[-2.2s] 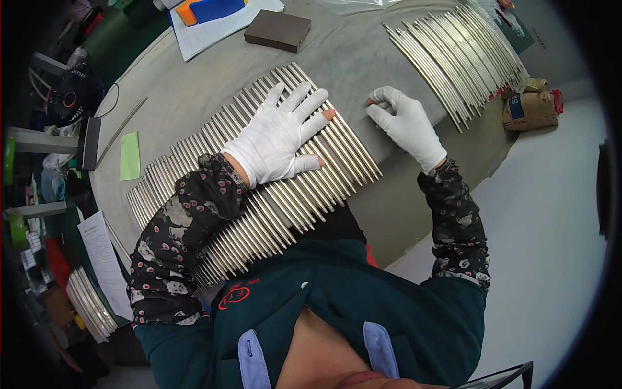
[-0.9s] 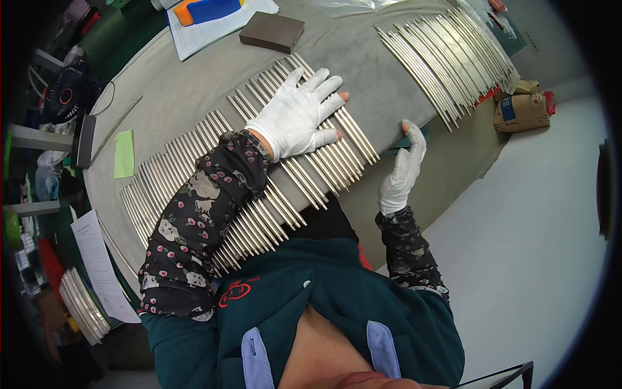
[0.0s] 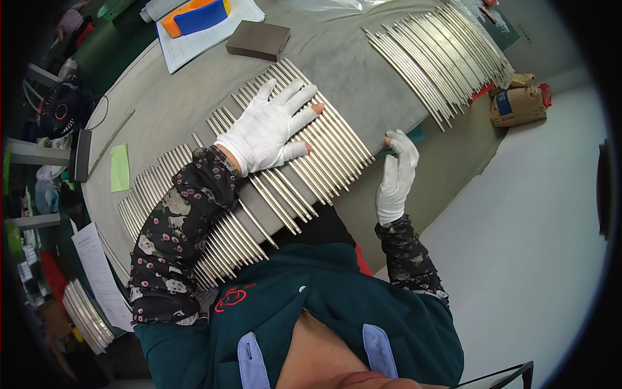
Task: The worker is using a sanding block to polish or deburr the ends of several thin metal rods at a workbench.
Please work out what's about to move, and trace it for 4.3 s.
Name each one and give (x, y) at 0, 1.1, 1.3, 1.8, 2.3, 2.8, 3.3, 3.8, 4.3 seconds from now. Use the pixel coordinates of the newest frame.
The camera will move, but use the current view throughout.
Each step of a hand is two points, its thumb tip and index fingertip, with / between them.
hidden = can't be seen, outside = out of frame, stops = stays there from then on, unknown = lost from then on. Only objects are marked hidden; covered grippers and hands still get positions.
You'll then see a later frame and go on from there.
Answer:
dark brown sanding block: (259, 41) (253, 39) (289, 24) (391, 120) (399, 146) (373, 175) (361, 168) (370, 167) (349, 138)
left hand: (309, 148)/(319, 104) (328, 149)/(333, 107) (313, 149)/(321, 104) (295, 155)/(302, 105) unknown
right hand: (386, 157)/(388, 142) (268, 55)/(259, 22) (289, 43)/(291, 3) (386, 140)/(399, 104) (391, 168)/(410, 128) (365, 203)/(373, 162) (357, 195)/(359, 159) (368, 194)/(367, 159) (349, 168)/(348, 129)

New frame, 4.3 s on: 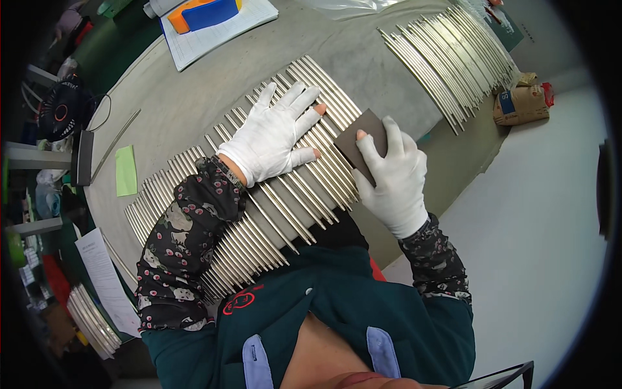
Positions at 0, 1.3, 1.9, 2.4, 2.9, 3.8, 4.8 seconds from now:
dark brown sanding block: (363, 142) (422, 173) (416, 151) (392, 195) (405, 171) (377, 209) (366, 202)
bunch of thin metal rods: (318, 136) (333, 131) (334, 126) stops
left hand: (316, 153)/(319, 105) (327, 132)/(335, 91) (337, 126)/(342, 85) (319, 139)/(328, 90) (305, 142)/(311, 96) (297, 149)/(301, 102) unknown
right hand: (362, 172)/(362, 133) (410, 195)/(423, 165) (409, 171)/(415, 141) (383, 218)/(392, 187) (395, 193)/(404, 160) (370, 234)/(375, 201) (362, 227)/(364, 192)

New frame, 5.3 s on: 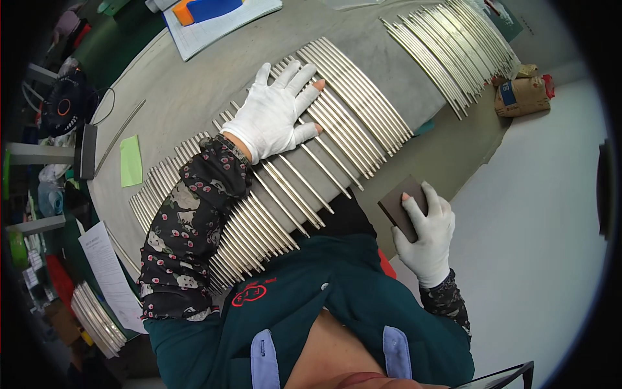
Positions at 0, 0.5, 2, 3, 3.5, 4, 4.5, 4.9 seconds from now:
dark brown sanding block: (406, 206) (398, 180) (434, 159) (380, 198) (393, 181) (383, 167) (411, 184) (398, 182)
bunch of thin metal rods: (345, 107) (353, 109) (354, 97) stops
bunch of thin metal rods: (253, 214) (253, 214) (255, 188) (295, 154) (299, 159) stops
left hand: (317, 126)/(316, 80) (335, 103)/(337, 66) (248, 203)/(253, 148) (269, 125)/(262, 79) (285, 139)/(289, 92) (293, 136)/(293, 93) (296, 136)/(297, 89) (291, 142)/(295, 95)
right hand: (399, 228)/(405, 199) (389, 204)/(399, 172) (425, 174)/(440, 147) (373, 222)/(380, 190) (383, 201)/(394, 170) (376, 187)/(377, 153) (404, 208)/(412, 175) (390, 207)/(399, 173)

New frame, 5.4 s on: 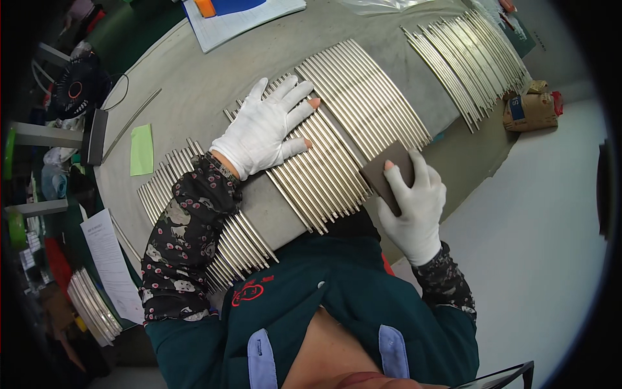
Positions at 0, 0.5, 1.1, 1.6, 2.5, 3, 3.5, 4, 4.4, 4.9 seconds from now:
dark brown sanding block: (390, 175) (404, 189) (412, 196) (413, 189) (427, 200) (414, 170) (427, 191) (410, 199) (378, 216) (380, 217)
left hand: (309, 145)/(313, 98) (304, 150)/(308, 102) (307, 148)/(311, 101) (317, 135)/(329, 91) (318, 136)/(326, 92) (326, 139)/(330, 95) (327, 141)/(329, 95) unknown
right hand: (384, 197)/(389, 162) (395, 214)/(401, 181) (404, 219)/(412, 187) (402, 213)/(416, 180) (419, 221)/(429, 191) (404, 192)/(416, 158) (420, 210)/(426, 178) (404, 222)/(412, 189) (372, 239)/(379, 207) (373, 240)/(381, 209)

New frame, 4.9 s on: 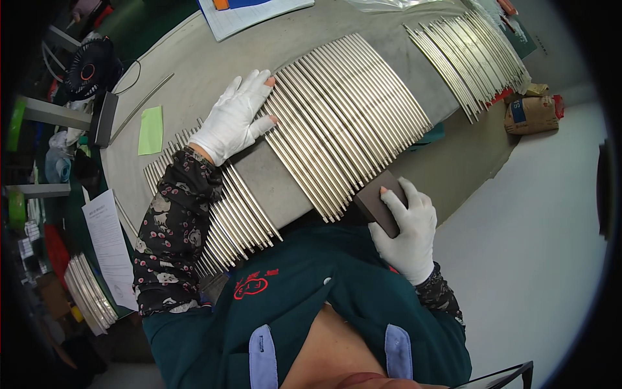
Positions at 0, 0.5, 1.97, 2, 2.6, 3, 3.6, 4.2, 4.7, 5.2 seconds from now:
dark brown sanding block: (383, 201) (388, 208) (368, 202) (367, 201) (398, 183) (383, 184) (361, 173) (374, 186) (358, 179) (395, 192)
left hand: (276, 118)/(271, 77) (305, 141)/(314, 96) (284, 156)/(292, 108) (283, 157)/(291, 109) (299, 145)/(303, 98) (296, 159)/(305, 112) (293, 165)/(299, 118) (292, 169)/(298, 119) (291, 179)/(299, 123) (298, 167)/(302, 115)
right hand: (376, 226)/(384, 193) (385, 232)/(393, 196) (369, 229)/(369, 193) (367, 229)/(366, 192) (390, 205)/(400, 172) (377, 211)/(383, 173) (358, 197)/(356, 162) (371, 214)/(372, 177) (353, 201)/(352, 167) (390, 217)/(395, 182)

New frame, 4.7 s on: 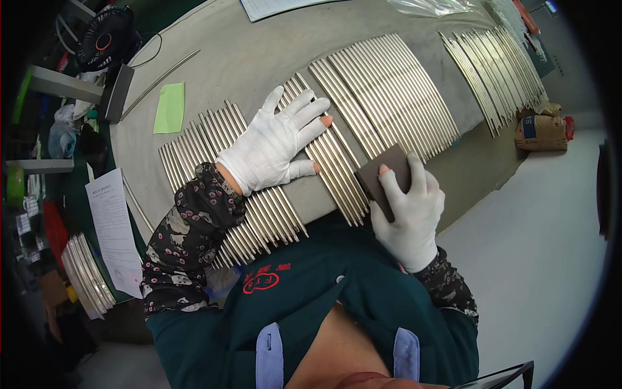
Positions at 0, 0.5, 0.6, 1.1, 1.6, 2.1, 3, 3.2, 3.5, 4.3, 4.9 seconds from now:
dark brown sanding block: (385, 180) (418, 196) (415, 194) (401, 178) (408, 204) (400, 209) (394, 208) (391, 205) (359, 160) (384, 206) (387, 202)
left hand: (317, 173)/(330, 117) (324, 161)/(333, 109) (331, 158)/(339, 106) (331, 161)/(340, 106) (333, 152)/(344, 102) (313, 164)/(322, 109) unknown
right hand: (377, 201)/(381, 168) (410, 220)/(420, 186) (405, 217)/(416, 183) (392, 202)/(399, 167) (403, 231)/(409, 197) (392, 236)/(397, 202) (389, 231)/(393, 199) (386, 231)/(391, 197) (355, 189)/(356, 151) (379, 232)/(383, 198) (380, 229)/(380, 196)

